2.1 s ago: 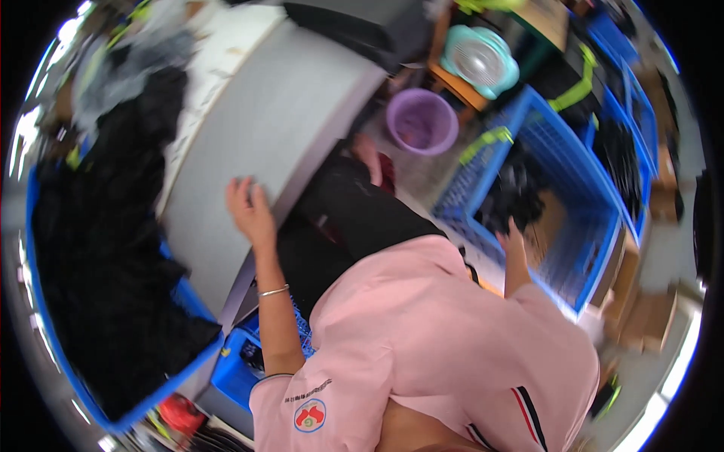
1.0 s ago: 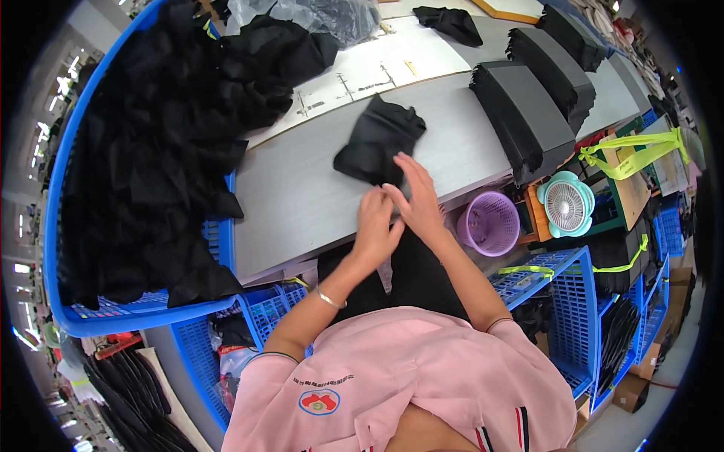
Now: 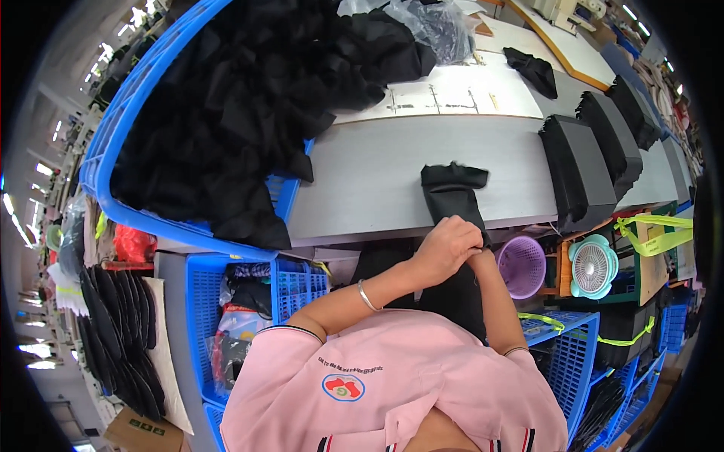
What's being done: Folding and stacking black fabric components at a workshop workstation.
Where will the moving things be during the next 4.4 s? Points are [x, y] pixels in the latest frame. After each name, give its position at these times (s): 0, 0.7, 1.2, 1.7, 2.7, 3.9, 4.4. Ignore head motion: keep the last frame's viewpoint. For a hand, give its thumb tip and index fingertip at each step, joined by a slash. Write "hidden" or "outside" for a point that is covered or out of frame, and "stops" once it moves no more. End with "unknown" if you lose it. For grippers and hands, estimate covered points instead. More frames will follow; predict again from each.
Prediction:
black fabric pouch with loop: [454, 198] [466, 232] [469, 219] [453, 200] [414, 251] [426, 252] [406, 246]
left hand: [475, 250]/[474, 245] [448, 215]/[446, 204] [452, 238]/[439, 212] [424, 199]/[430, 208] [402, 185]/[411, 197] [439, 276]/[445, 257] [432, 251]/[439, 223]
right hand: [442, 224]/[441, 214] [436, 214]/[439, 193] [444, 203]/[442, 187] [440, 200]/[432, 194] [453, 223]/[434, 222] [401, 289]/[398, 285] [451, 224]/[465, 213]

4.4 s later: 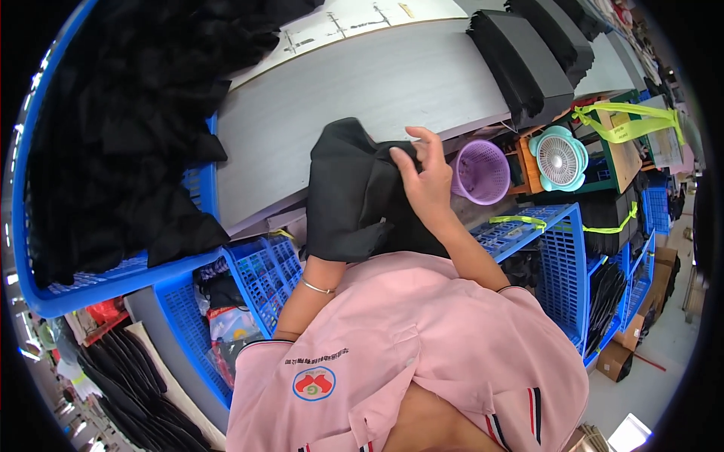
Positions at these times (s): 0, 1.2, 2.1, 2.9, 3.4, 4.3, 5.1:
black fabric pouch with loop: [351, 192] [363, 188] [363, 201] [342, 118] [359, 106] [347, 76] [345, 78]
left hand: [381, 189]/[380, 156] [388, 178]/[389, 144] [348, 209]/[365, 198] [275, 153]/[275, 145] [318, 110]/[344, 104] [320, 116]/[296, 96] [388, 154]/[393, 143]
right hand: [394, 153]/[408, 136] [432, 102]/[413, 102] [402, 156]/[401, 145] [408, 129]/[405, 127] [390, 127]/[384, 116] [395, 109]/[407, 87] [515, 79]/[517, 80]

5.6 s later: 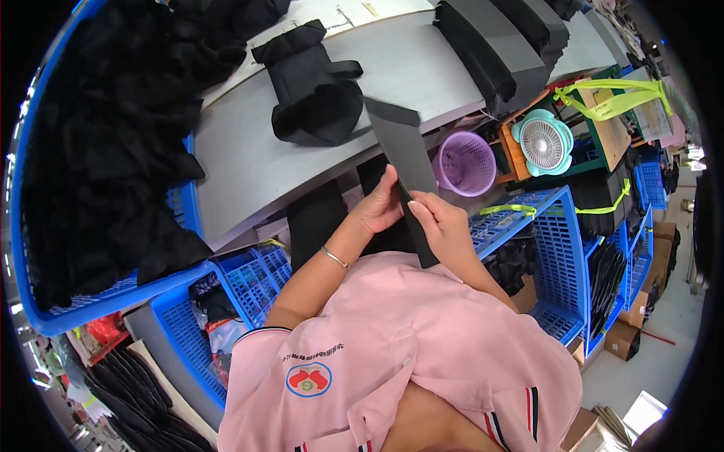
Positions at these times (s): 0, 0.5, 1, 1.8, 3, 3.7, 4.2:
black fabric pouch with loop: [309, 88] [309, 88] [310, 75] [360, 103] [364, 107] [368, 109] [336, 102]
dark gray stiff insert panel: [405, 167] [369, 174] [365, 155] hidden hidden hidden hidden
left hand: [384, 166]/[426, 164] [374, 168]/[378, 157] [310, 128]/[309, 106] [366, 172]/[329, 123] [368, 182]/[359, 137] [349, 183]/[357, 183] [364, 176]/[366, 164]
right hand: [413, 206]/[413, 199] [397, 205]/[396, 184] [381, 166]/[378, 143] [387, 114]/[367, 109] [381, 124]/[368, 123] [356, 160]/[356, 151] [335, 157]/[338, 139]

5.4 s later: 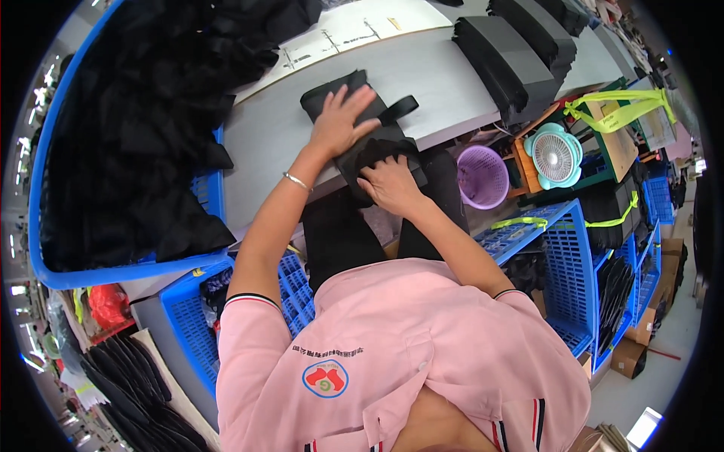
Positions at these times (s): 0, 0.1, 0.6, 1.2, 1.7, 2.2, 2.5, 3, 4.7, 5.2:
black fabric pouch with loop: [362, 130] [363, 131] [361, 143] [359, 148] [382, 155] [378, 160] [385, 161] [399, 184] [522, 288] hidden
left hand: [376, 123]/[372, 93] [376, 116]/[368, 85] [376, 120]/[363, 88] [382, 117]/[368, 89] [386, 152]/[366, 126] [386, 172]/[384, 158] [387, 179]/[387, 161] [365, 211]/[373, 187] [389, 208]/[391, 201] [291, 85]/[279, 71]
right hand: [362, 184]/[368, 178] [360, 182]/[365, 175] [415, 164]/[431, 140] [445, 212]/[446, 203] [446, 180]/[443, 171] [454, 182]/[465, 164] [463, 183]/[462, 172] [433, 173]/[427, 152] [515, 332]/[515, 337] [470, 212]/[478, 197]

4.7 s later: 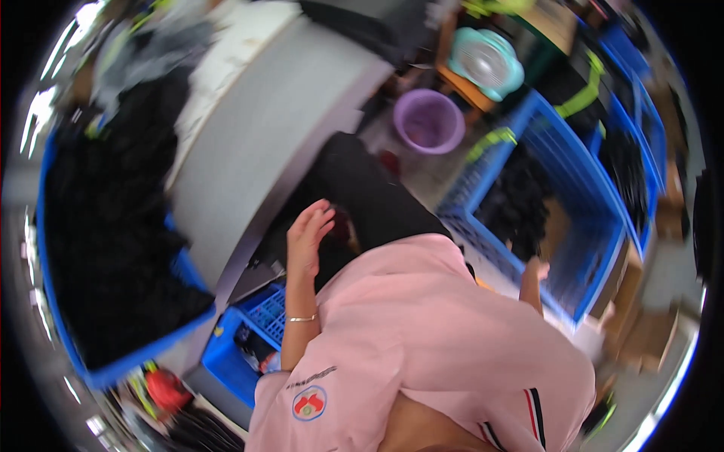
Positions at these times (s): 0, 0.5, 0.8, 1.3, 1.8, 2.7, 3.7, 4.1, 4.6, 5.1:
black fabric pouch with loop: hidden [150, 154] [157, 145] [199, 165] [204, 144] [342, 145] [302, 135] [248, 185] [283, 180] [302, 218]
left hand: [318, 211]/[322, 202] [197, 154]/[185, 147] [190, 149]/[178, 152] [232, 184]/[222, 173] [236, 177]/[232, 165] [399, 217]/[402, 196] [284, 148]/[290, 140] [209, 151]/[214, 148] [279, 165]/[277, 166] [293, 201]/[310, 193]
right hand: [535, 257]/[539, 261] [410, 170]/[410, 152] [346, 169]/[338, 155] [266, 183]/[248, 173] [264, 175]/[245, 167] [357, 142]/[348, 136] [287, 120]/[285, 111] [319, 216]/[313, 221] [313, 158]/[307, 143] [292, 172]/[295, 171]

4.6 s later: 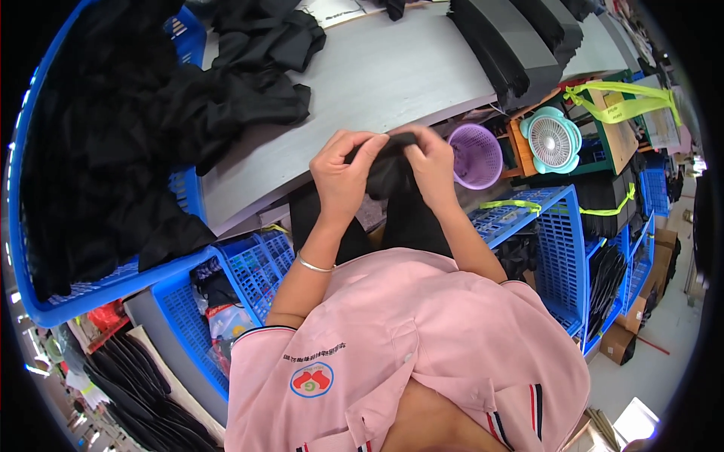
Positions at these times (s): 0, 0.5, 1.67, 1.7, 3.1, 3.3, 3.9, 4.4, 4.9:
black fabric pouch with loop: [387, 164] [394, 215] [348, 207] [345, 207] [352, 192] [343, 193] [345, 196] [365, 182] [342, 189]
left hand: [378, 141]/[375, 141] [368, 183]/[386, 183] [362, 140]/[373, 128] [361, 142]/[371, 130] [381, 185]/[376, 159] [373, 191]/[367, 163] [365, 205]/[359, 166] [387, 197]/[391, 161] [367, 175]/[363, 149]
right hand: [401, 148]/[401, 129] [381, 152]/[380, 152] [362, 264]/[357, 259] [365, 263]/[362, 258] [410, 160]/[407, 141] [393, 187]/[407, 149] [410, 180]/[405, 167] [425, 131]/[421, 112] [411, 194]/[405, 182]

